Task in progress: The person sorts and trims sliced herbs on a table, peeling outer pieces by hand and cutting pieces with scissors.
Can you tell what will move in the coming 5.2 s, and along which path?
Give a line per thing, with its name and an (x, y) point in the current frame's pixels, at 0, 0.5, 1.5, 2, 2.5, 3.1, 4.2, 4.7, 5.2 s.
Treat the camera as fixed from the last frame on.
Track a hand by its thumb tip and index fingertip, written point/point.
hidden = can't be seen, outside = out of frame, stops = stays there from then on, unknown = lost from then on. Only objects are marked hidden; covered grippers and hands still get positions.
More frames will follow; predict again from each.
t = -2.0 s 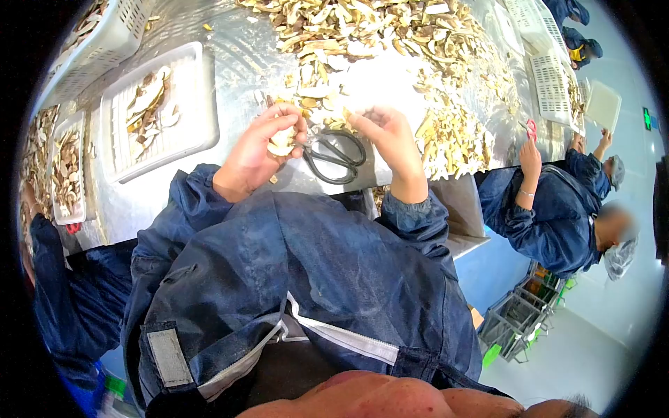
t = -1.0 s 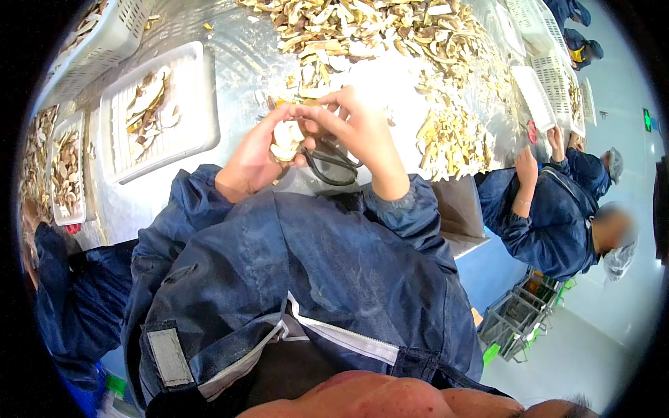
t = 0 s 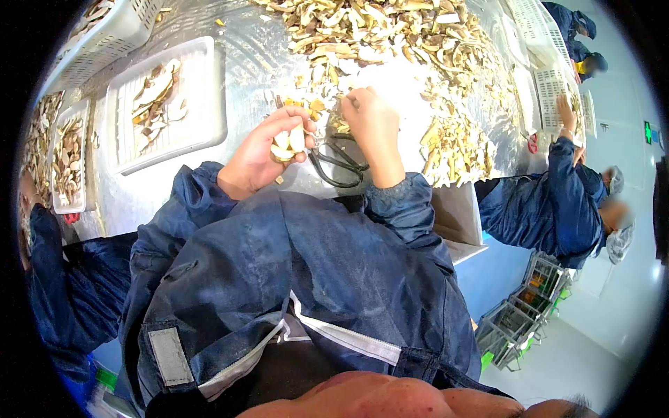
handful of pale herb slices: (289, 143) (288, 142) (286, 137) (288, 136) (290, 142) (285, 143) (267, 134) (260, 135) (261, 133)
left hand: (293, 115)/(307, 115) (291, 113)/(305, 116) (284, 109)/(307, 109) (274, 98)/(308, 106) (311, 134)/(317, 118) (306, 129)/(307, 131) (282, 137)/(283, 140) (275, 141)/(277, 142) (276, 142)/(277, 145)
right hand: (345, 102)/(352, 102) (336, 88)/(330, 83) (340, 88)/(344, 80) (334, 89)/(337, 87) (302, 123)/(297, 116) (313, 131)/(313, 129) (295, 131)/(296, 134) (292, 128)/(294, 130) (290, 130)/(291, 131)

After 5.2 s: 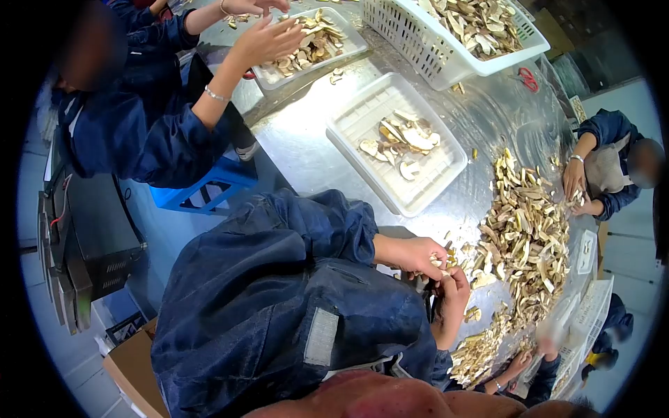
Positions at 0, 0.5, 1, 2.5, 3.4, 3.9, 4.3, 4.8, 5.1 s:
handful of pale herb slices: (438, 262) (437, 262) (441, 254) (423, 151) (414, 137) (404, 135) stops
left hand: (442, 279)/(436, 276) (441, 280)/(437, 276) (446, 272)/(443, 268) (439, 171)/(434, 163) (420, 157)/(422, 135) (380, 104)/(379, 91) (408, 191)/(412, 186) (391, 256)/(395, 253) (385, 260)/(388, 256)
right hand: (444, 274)/(445, 276) (445, 274)/(445, 275) (458, 277)/(456, 280) (439, 280)/(437, 279) (407, 285)/(409, 285) (402, 295)/(399, 282) (401, 300)/(406, 293) (398, 301)/(406, 297) (398, 307)/(403, 302)

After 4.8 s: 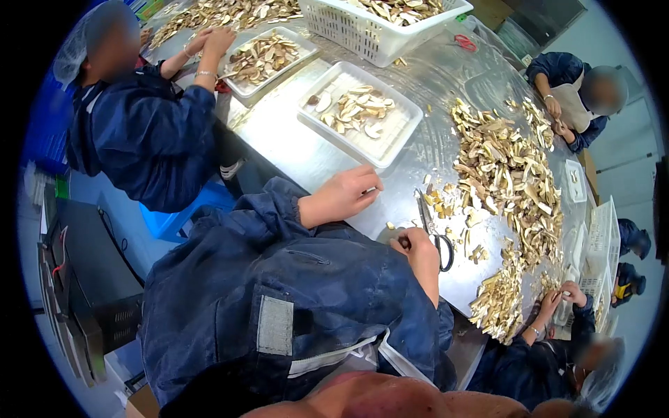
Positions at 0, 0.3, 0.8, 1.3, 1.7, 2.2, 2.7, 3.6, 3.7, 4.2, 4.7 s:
left hand: (374, 194)/(377, 190) (371, 204)/(373, 200) (371, 205)/(372, 201) (391, 232)/(402, 228) (427, 218)/(428, 214) (445, 203)/(448, 211) (442, 195)/(447, 196) (443, 186)/(441, 195) (443, 188)/(443, 196) (445, 192)/(447, 199) (444, 189)/(446, 201)
right hand: (396, 243)/(403, 238) (399, 252)/(403, 246) (404, 250)/(411, 246) (412, 251)/(422, 243) (425, 244)/(432, 238) (465, 208)/(468, 208) (459, 210)/(462, 208) (477, 223)/(485, 223) (472, 218)/(486, 216) (477, 233)/(482, 226) (475, 217)/(474, 220)

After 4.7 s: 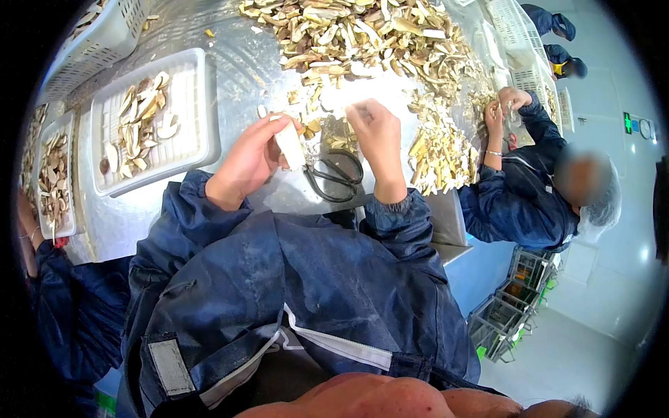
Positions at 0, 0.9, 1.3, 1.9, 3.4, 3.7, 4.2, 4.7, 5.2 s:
long pale herb slice with small bits: (289, 143) (279, 154) (281, 156) (279, 165) (283, 161) (274, 158) (273, 166) (286, 162) (266, 161)
broad white herb slice: hidden hidden hidden hidden (362, 70) (363, 73) (348, 101) (300, 126) (283, 117)
left hand: (283, 119)/(297, 127) (291, 130)/(302, 128) (287, 119)/(308, 123) (296, 136)/(304, 139) (289, 128)/(305, 129) (281, 118)/(285, 129) (290, 127)/(296, 127) (298, 134)/(295, 136) (284, 121)/(279, 125)
right hand: (348, 111)/(350, 111) (336, 103)/(346, 99) (376, 108)/(371, 112) (373, 145)/(380, 139) (393, 102)/(397, 94) (366, 85)/(370, 75) (343, 113)/(338, 115) (311, 134)/(309, 131) (334, 181)/(329, 154)

